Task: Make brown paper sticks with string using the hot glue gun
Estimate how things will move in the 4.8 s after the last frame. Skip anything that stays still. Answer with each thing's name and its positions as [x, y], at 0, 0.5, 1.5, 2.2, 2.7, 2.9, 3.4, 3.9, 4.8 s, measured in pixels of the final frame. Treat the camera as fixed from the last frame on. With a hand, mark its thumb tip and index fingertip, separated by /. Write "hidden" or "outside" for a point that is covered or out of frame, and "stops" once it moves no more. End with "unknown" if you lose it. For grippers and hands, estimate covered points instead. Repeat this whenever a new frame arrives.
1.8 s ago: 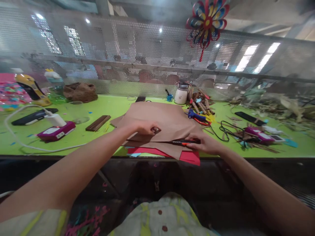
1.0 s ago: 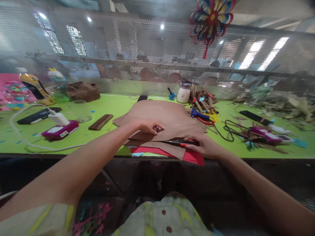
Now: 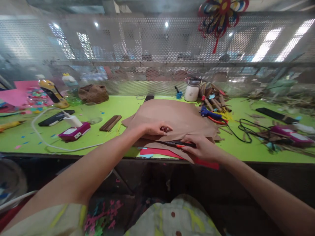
orange and black utility knife: [181, 144] [194, 143] [188, 148] [169, 149] [158, 152] [154, 152] [149, 155] [200, 159] [219, 133]
folded brown paper piece: [175, 133] [178, 134] [173, 135] [172, 132] [172, 132] [172, 130] [172, 131] [171, 133] [165, 128]
left hand: [167, 135]/[173, 131] [171, 133]/[175, 132] [165, 137]/[170, 135] [165, 137]/[169, 134] [166, 138]/[169, 134] [165, 138]/[169, 134] [166, 139]/[169, 134] [165, 138]/[168, 132] [170, 141]/[173, 136]
right hand: [182, 148]/[180, 147] [197, 148]/[192, 146] [190, 152]/[185, 148] [171, 153]/[167, 149] [160, 157]/[158, 153] [154, 156]/[154, 153] [149, 159]/[149, 155] [208, 163]/[200, 153] [213, 121]/[209, 122]

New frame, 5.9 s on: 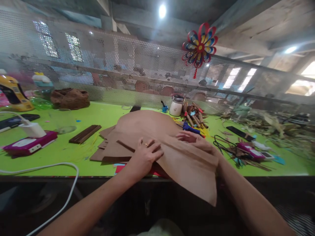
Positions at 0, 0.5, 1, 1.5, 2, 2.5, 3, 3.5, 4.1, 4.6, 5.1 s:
folded brown paper piece: [175, 157] [171, 148] [169, 136] [168, 136] [164, 136] [165, 133] [161, 137] [160, 138] [161, 139] [158, 136] [159, 133]
left hand: [155, 155]/[164, 154] [150, 140]/[156, 135] [160, 146]/[153, 155] [159, 143]/[153, 151] [154, 141]/[150, 149] [153, 139]/[153, 146] [150, 142]/[147, 149] [148, 143]/[146, 146] [155, 143]/[157, 135] [171, 164]/[173, 149] [169, 164]/[171, 149]
right hand: [184, 144]/[177, 135] [184, 150]/[179, 146] [181, 147]/[179, 148] [179, 144]/[178, 144] [173, 136]/[173, 139] [174, 149]/[170, 145] [172, 142]/[178, 148] [171, 142]/[175, 148] [171, 143]/[173, 149] stops

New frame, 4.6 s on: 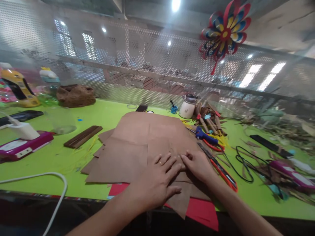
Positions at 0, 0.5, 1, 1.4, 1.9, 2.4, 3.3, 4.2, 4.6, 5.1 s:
folded brown paper piece: [166, 146] [167, 141] [167, 142] [168, 144] [168, 143] [170, 142] [168, 143] [168, 149] [169, 148] [171, 153]
left hand: [182, 191]/[185, 166] [180, 189]/[183, 165] [182, 188]/[180, 161] [181, 181]/[177, 158] [181, 175]/[177, 155] [175, 165]/[174, 152] [182, 182]/[182, 164] [181, 177]/[181, 164] [179, 183]/[177, 166] [171, 186]/[167, 171]
right hand: [182, 155]/[185, 163] [182, 154]/[184, 162] [181, 151]/[183, 156] [184, 156]/[186, 159] [185, 156]/[185, 159] [186, 156]/[188, 160] [185, 157]/[187, 158] [185, 173]/[178, 165] [182, 179]/[175, 167] [185, 179]/[183, 165]

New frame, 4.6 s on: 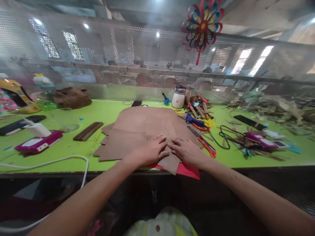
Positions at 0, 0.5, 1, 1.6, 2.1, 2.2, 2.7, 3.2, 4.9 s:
orange and black utility knife: [203, 142] [203, 142] [203, 142] [197, 135] [178, 121] [179, 124] [189, 142] [192, 144] [180, 147]
folded brown paper piece: [160, 132] [162, 135] [163, 136] [165, 131] [163, 133] [164, 134] [169, 135] [171, 135] [167, 137]
left hand: [169, 155]/[168, 145] [163, 157]/[160, 149] [152, 154]/[150, 147] [162, 139]/[159, 140] [163, 140]/[159, 141] [163, 140]/[160, 141] [165, 136]/[164, 137] [169, 135]/[168, 133] [161, 136]/[169, 131]
right hand: [172, 153]/[167, 146] [175, 153]/[173, 144] [176, 151]/[175, 146] [197, 138]/[198, 137] [180, 123]/[180, 122] [178, 125]/[178, 125] [190, 144]/[184, 140] [193, 147]/[187, 142] [181, 149]/[179, 149]

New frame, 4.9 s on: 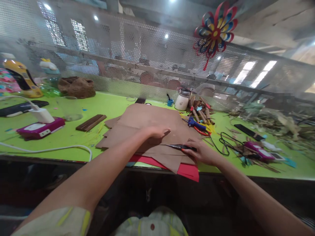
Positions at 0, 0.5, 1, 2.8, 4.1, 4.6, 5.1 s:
orange and black utility knife: [183, 147] [177, 148] [169, 147] [186, 134] hidden [193, 137] [193, 137]
folded brown paper piece: [168, 136] [168, 136] [168, 136] [162, 129] [161, 124] [165, 148] [164, 142]
flat brown paper sheet: [124, 136] [124, 136] [124, 136] [124, 136] [141, 135] [133, 136] [126, 137]
left hand: [163, 134]/[171, 130] [161, 135]/[170, 132] [163, 136]/[170, 133] [166, 143]/[169, 142] [145, 112]/[149, 112] unknown
right hand: [184, 150]/[181, 149] [178, 149]/[175, 149] [170, 149]/[165, 146] [170, 115]/[171, 113] [185, 131]/[180, 126] [180, 150]/[177, 150] [180, 152]/[172, 152]

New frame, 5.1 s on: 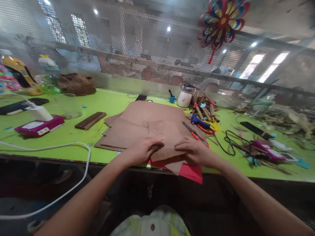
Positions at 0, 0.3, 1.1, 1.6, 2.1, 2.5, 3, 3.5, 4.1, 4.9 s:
folded brown paper piece: [165, 141] [167, 140] [165, 137] [165, 136] [164, 135] [164, 135] [165, 135] [166, 134] stops
left hand: [158, 148]/[166, 141] [150, 144]/[158, 128] [152, 143]/[151, 128] [152, 144]/[154, 137] [154, 142]/[154, 144] [171, 152]/[172, 151] [173, 154]/[172, 149] [172, 155]/[172, 148] [173, 156]/[173, 150] [171, 154]/[173, 148]
right hand: [182, 152]/[174, 151] [180, 141]/[179, 144] [178, 138]/[181, 143] [177, 137]/[181, 142] [178, 138]/[181, 141] [177, 138]/[180, 141] [176, 154]/[172, 149] [177, 156]/[173, 147] [177, 157]/[173, 149] [179, 153]/[175, 147]

